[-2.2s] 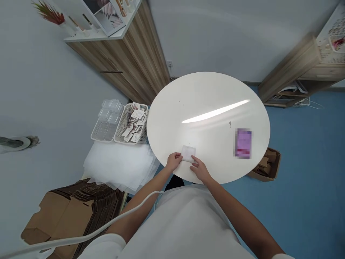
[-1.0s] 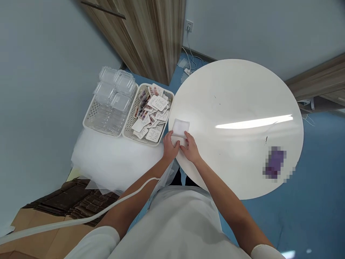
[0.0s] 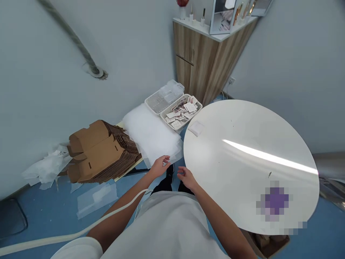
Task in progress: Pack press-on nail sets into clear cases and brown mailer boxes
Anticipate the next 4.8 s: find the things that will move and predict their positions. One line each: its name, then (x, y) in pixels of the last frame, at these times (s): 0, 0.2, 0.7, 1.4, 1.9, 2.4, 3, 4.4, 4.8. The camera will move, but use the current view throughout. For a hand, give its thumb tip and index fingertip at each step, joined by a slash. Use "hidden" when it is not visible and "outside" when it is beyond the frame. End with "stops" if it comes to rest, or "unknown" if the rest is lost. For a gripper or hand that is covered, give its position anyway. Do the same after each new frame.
brown cardboard mailer box: (96, 150) (96, 150) (96, 150) (102, 149) (103, 150) (102, 147) (86, 148) (204, 156) (223, 168)
left hand: (171, 163)/(171, 158) (162, 164)/(163, 159) (129, 164)/(131, 158) (114, 165)/(113, 160) (105, 166)/(109, 166) (100, 164)/(106, 166) (78, 169)/(86, 168) (176, 165)/(178, 163) (205, 167)/(204, 167)
right hand: (179, 174)/(178, 167) (174, 172)/(174, 167) (146, 167)/(146, 162) (120, 152)/(121, 144) (121, 143)/(122, 142) (115, 145)/(119, 140) (105, 168)/(112, 157) (233, 182)/(230, 172) (246, 199)/(241, 191)

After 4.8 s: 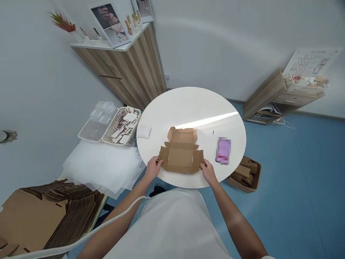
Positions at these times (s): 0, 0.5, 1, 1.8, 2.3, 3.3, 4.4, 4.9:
brown cardboard mailer box: (181, 151) (187, 147) (187, 148) (186, 148) (182, 151) (174, 152) stops
left hand: (161, 161)/(163, 161) (170, 164)/(164, 154) (173, 166)/(176, 166) (174, 166)/(174, 147) (170, 162)/(176, 148) (156, 158)/(154, 148) (159, 156)/(160, 153) (161, 159)/(160, 158)
right hand: (201, 163)/(198, 160) (204, 165)/(210, 156) (201, 143)/(205, 138) (198, 145)/(197, 146) (193, 155)/(200, 150) (179, 172)/(182, 155) (173, 172)/(179, 154) (173, 175)/(179, 155)

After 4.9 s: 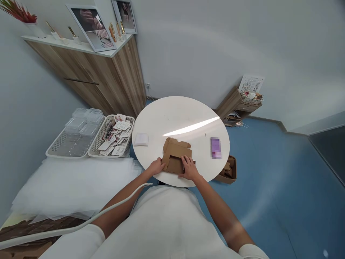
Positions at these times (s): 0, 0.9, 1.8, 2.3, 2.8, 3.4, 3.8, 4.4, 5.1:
brown cardboard mailer box: (176, 156) (175, 157) (179, 157) (183, 159) (185, 156) (186, 154) (186, 149) (190, 148) (189, 147)
left hand: (165, 164)/(163, 163) (164, 167)/(161, 162) (170, 176)/(170, 154) (176, 179)/(174, 157) (182, 175)/(177, 154) (180, 171)/(176, 160) (180, 168)/(176, 155) (165, 162)/(162, 156) (139, 143)/(137, 140)
right hand: (179, 177)/(181, 157) (179, 177)/(182, 157) (194, 168)/(195, 165) (191, 169)/(192, 169) (194, 166)/(198, 170) (198, 167)/(200, 169) (198, 163)/(199, 163) (199, 162)/(201, 159) (149, 142)/(150, 139)

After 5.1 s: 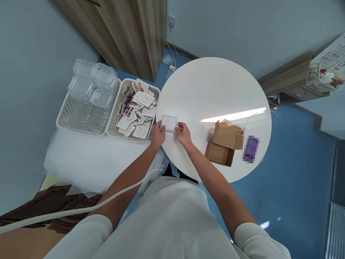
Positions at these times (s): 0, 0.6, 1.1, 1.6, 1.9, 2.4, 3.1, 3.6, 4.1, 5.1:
white foam-wrapped nail case: (169, 123) (180, 137) (226, 154) (220, 156) (220, 155) (225, 158) (225, 158) hidden hidden hidden
brown cardboard mailer box: (224, 144) (224, 144) (224, 144) (224, 144) (224, 144) (224, 144) (225, 155) (218, 158) (217, 158) (213, 158)
left hand: (164, 126)/(161, 121) (177, 141)/(171, 134) (219, 157)/(217, 149) (212, 165)/(214, 154) (213, 166)/(215, 156) (213, 134)/(208, 137) (212, 144)/(217, 146) (213, 161)/(206, 152) (206, 164)/(205, 153) (203, 155)/(205, 144)
right hand: (177, 128)/(178, 124) (186, 145)/(187, 138) (228, 162)/(229, 155) (222, 161)/(219, 155) (220, 163)/(217, 158) (253, 147)/(240, 143) (257, 155)/(239, 149) (235, 166)/(232, 158) (226, 172)/(231, 163) (236, 167)/(229, 159)

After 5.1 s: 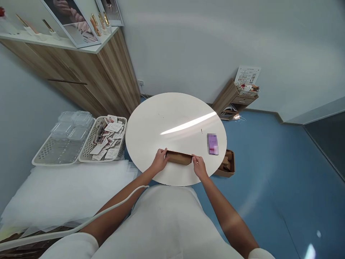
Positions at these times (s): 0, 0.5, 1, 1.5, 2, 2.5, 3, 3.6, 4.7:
brown cardboard mailer box: (178, 158) (179, 155) (177, 157) (178, 160) (181, 163) (182, 163) (212, 162) (261, 160) (239, 154)
left hand: (168, 157)/(168, 148) (168, 153)/(169, 146) (167, 152)/(166, 149) (167, 162)/(167, 155) (172, 168)/(170, 162) (173, 161)/(170, 156) (200, 160)/(193, 154) (249, 163)/(243, 153) (194, 163)/(190, 159)
right hand: (195, 156)/(192, 154) (193, 153)/(190, 154) (192, 158)/(190, 155) (190, 166)/(190, 159) (193, 172)/(196, 165) (195, 163)/(195, 158) (215, 164)/(214, 158) (257, 170)/(258, 166) (209, 160)/(205, 156)

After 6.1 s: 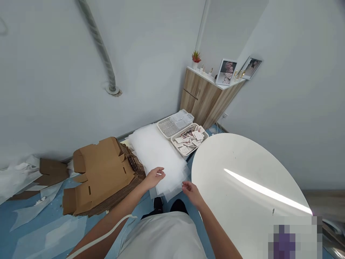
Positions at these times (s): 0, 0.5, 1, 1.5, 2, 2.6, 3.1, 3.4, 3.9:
card of press-on nails: hidden hidden (185, 139) (184, 139) (184, 145) (205, 194) (237, 231) (248, 231) (249, 221)
left hand: (166, 175)/(164, 171) (176, 156)/(176, 153) (185, 137)/(184, 138) (181, 134)/(181, 137) (182, 144)/(181, 141) (199, 194)/(200, 191) (232, 223)/(229, 220) (242, 228)/(238, 223) (246, 211)/(240, 211)
right hand: (183, 189)/(182, 184) (185, 158)/(184, 155) (186, 141)/(187, 138) (186, 140)/(187, 138) (187, 149)/(188, 146) (214, 204)/(215, 203) (242, 251)/(244, 244) (259, 246)/(257, 240) (261, 223)/(258, 214)

